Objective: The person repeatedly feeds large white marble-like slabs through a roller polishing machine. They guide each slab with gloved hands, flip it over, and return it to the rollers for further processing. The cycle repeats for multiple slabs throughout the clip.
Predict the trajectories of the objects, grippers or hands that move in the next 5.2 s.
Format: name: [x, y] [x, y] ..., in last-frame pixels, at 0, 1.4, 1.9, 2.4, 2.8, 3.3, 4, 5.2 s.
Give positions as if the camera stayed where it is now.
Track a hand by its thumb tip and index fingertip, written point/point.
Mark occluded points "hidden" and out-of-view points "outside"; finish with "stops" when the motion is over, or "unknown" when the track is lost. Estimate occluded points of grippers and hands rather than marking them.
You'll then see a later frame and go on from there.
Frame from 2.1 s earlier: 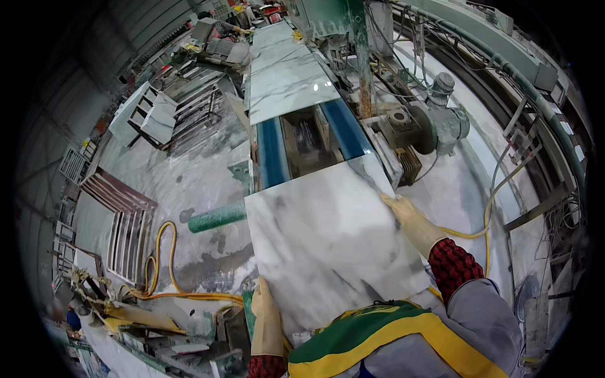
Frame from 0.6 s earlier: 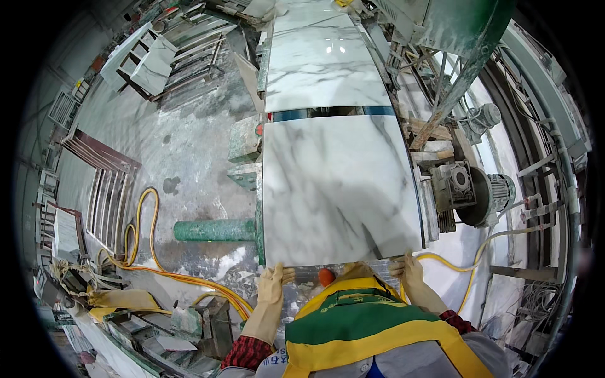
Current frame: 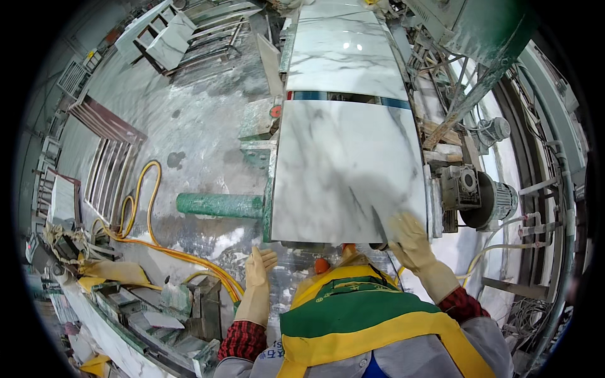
white marble slab with soft grey patches: [348, 168] [354, 161] [353, 159] [351, 149] [351, 142] [353, 131] [347, 132] [344, 125]
left hand: [253, 245]/[269, 249] [282, 226]/[293, 230] [283, 218]/[293, 227] [283, 206]/[291, 214] [284, 200]/[291, 208] [284, 192]/[290, 202] [292, 199]/[304, 210] [302, 330]/[308, 330]
right hand: [393, 240]/[392, 222] [419, 227]/[423, 211] [414, 217]/[402, 230] [413, 209]/[402, 219] [414, 205]/[403, 215] [413, 198]/[401, 209] [411, 186]/[404, 200] [385, 177]/[378, 166]

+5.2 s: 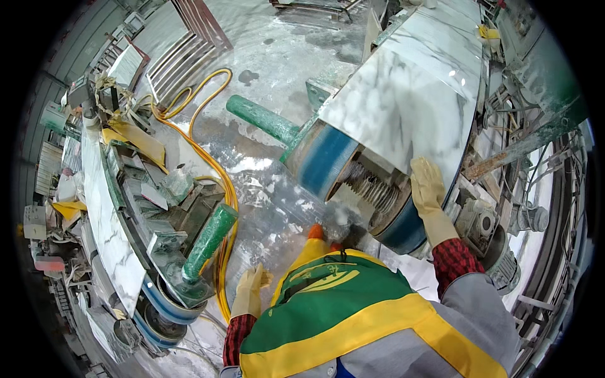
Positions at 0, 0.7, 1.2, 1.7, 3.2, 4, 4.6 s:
white marble slab with soft grey patches: [402, 109] [406, 106] [412, 105] [416, 104] [406, 89] [403, 83] [405, 74]
left hand: [260, 266]/[266, 271] [270, 257]/[269, 249] [268, 258]/[268, 251] [269, 249]/[266, 255] [262, 272]/[263, 270] [261, 287]/[262, 278] [275, 303]/[278, 304]
right hand: [414, 175]/[414, 161] [414, 173]/[413, 160] [417, 171]/[416, 157] [420, 168]/[418, 155] [397, 140]/[398, 125] [391, 129]/[386, 117] [446, 151]/[444, 149]

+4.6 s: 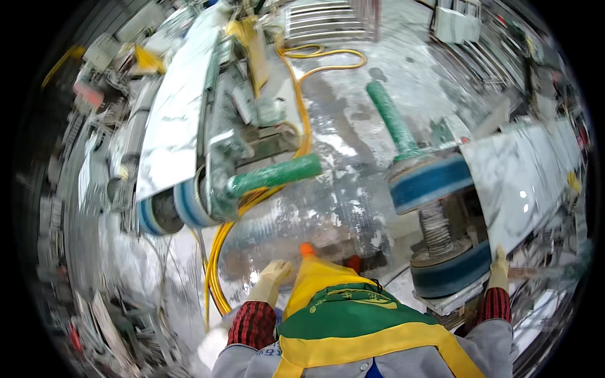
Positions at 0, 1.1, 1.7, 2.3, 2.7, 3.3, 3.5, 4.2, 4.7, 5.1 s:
white marble slab with dark veins: [170, 151] [170, 151] [151, 167] [145, 161] [145, 164] [145, 167] [145, 168] [148, 171] [143, 173] [143, 175]
left hand: [287, 267]/[287, 270] [198, 284]/[203, 283] [162, 256]/[151, 249] [161, 198]/[154, 182] [163, 197]/[157, 181] [162, 200]/[156, 184] [162, 201]/[156, 184] [163, 203]/[155, 187] stops
right hand: [494, 244]/[492, 242] [208, 194]/[203, 181] [194, 181]/[187, 163] [197, 174]/[195, 158] [197, 176]/[196, 160] [192, 180]/[193, 162] [193, 181]/[194, 162] unknown

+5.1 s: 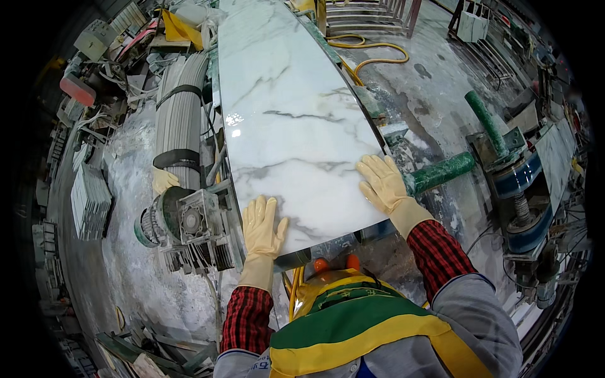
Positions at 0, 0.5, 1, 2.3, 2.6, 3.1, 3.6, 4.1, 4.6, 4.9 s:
white marble slab with dark veins: [302, 172] [307, 177] [316, 179] [334, 213] [331, 208] [370, 212] [516, 218] [513, 231] [529, 206] [528, 202]
left hand: [284, 221]/[271, 200] [285, 222]/[273, 201] [285, 235]/[273, 217] [314, 241]/[315, 216] [288, 154]/[276, 134] [284, 182]/[267, 171] [423, 151]/[410, 169] [476, 175]/[462, 180] [503, 163]/[492, 166] [503, 163]/[491, 164]
right hand: [363, 185]/[360, 165] [371, 196]/[371, 176] [392, 239]/[393, 221] [351, 272]/[346, 272] [348, 271]/[345, 272] [366, 277]/[366, 265] [512, 259]/[517, 248] [514, 261]/[508, 263] [525, 245]/[522, 247] [520, 260]/[514, 259]

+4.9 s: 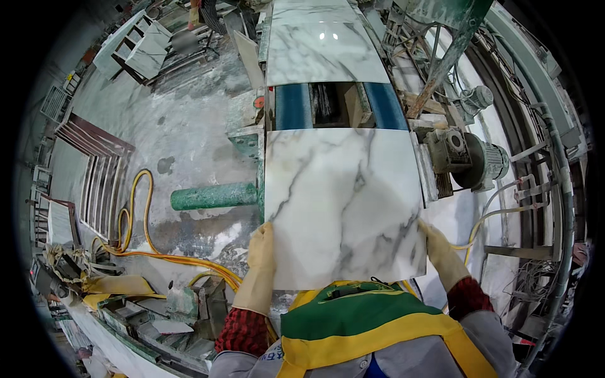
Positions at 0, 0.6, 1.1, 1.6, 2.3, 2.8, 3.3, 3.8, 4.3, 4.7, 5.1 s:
white marble slab with dark veins: [343, 206] [340, 148] [338, 143] [337, 135] [336, 130] [334, 121] [330, 121] [331, 133] [335, 134] [331, 124] [323, 93]
left hand: [268, 224]/[267, 229] [274, 223]/[281, 226] [284, 220]/[292, 226] [281, 210]/[288, 216] [277, 208]/[288, 215] [286, 197]/[300, 216] [275, 249]/[290, 263] [285, 281]/[301, 287] [304, 342]/[316, 339] [320, 361]/[328, 356] outside
right hand: [418, 225]/[410, 226] [415, 210]/[408, 216] [396, 208]/[387, 215] [394, 199]/[383, 208] [392, 193]/[377, 210] [392, 192]/[389, 214] [284, 181]/[277, 163] [283, 181]/[273, 160] [348, 167]/[336, 153] [390, 155]/[380, 141] [364, 205]/[358, 193]

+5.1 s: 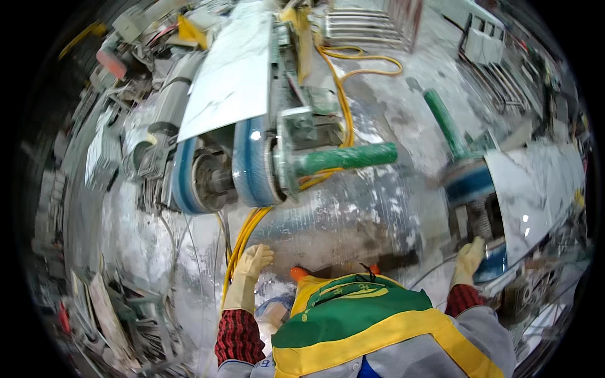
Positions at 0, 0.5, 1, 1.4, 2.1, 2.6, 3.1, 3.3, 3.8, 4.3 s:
white marble slab with faint veins: [229, 97] [229, 97] [228, 105] [231, 110] [230, 109] [227, 111] [228, 112] [228, 112] stops
left hand: [259, 245]/[266, 249] [204, 255]/[215, 257] [183, 246]/[189, 248] [183, 202]/[175, 191] [201, 152]/[195, 138] [200, 153]/[195, 139] [200, 155]/[195, 141] [200, 156]/[195, 142] [199, 157]/[193, 144] [198, 160]/[193, 147]
right hand: [467, 242]/[473, 235] [306, 176]/[305, 160] [256, 133]/[257, 118] [257, 125]/[256, 112] [253, 124]/[252, 114] [251, 124]/[250, 113] [252, 128]/[252, 117] [251, 128]/[250, 117] [251, 130]/[251, 119] [253, 135]/[253, 124]

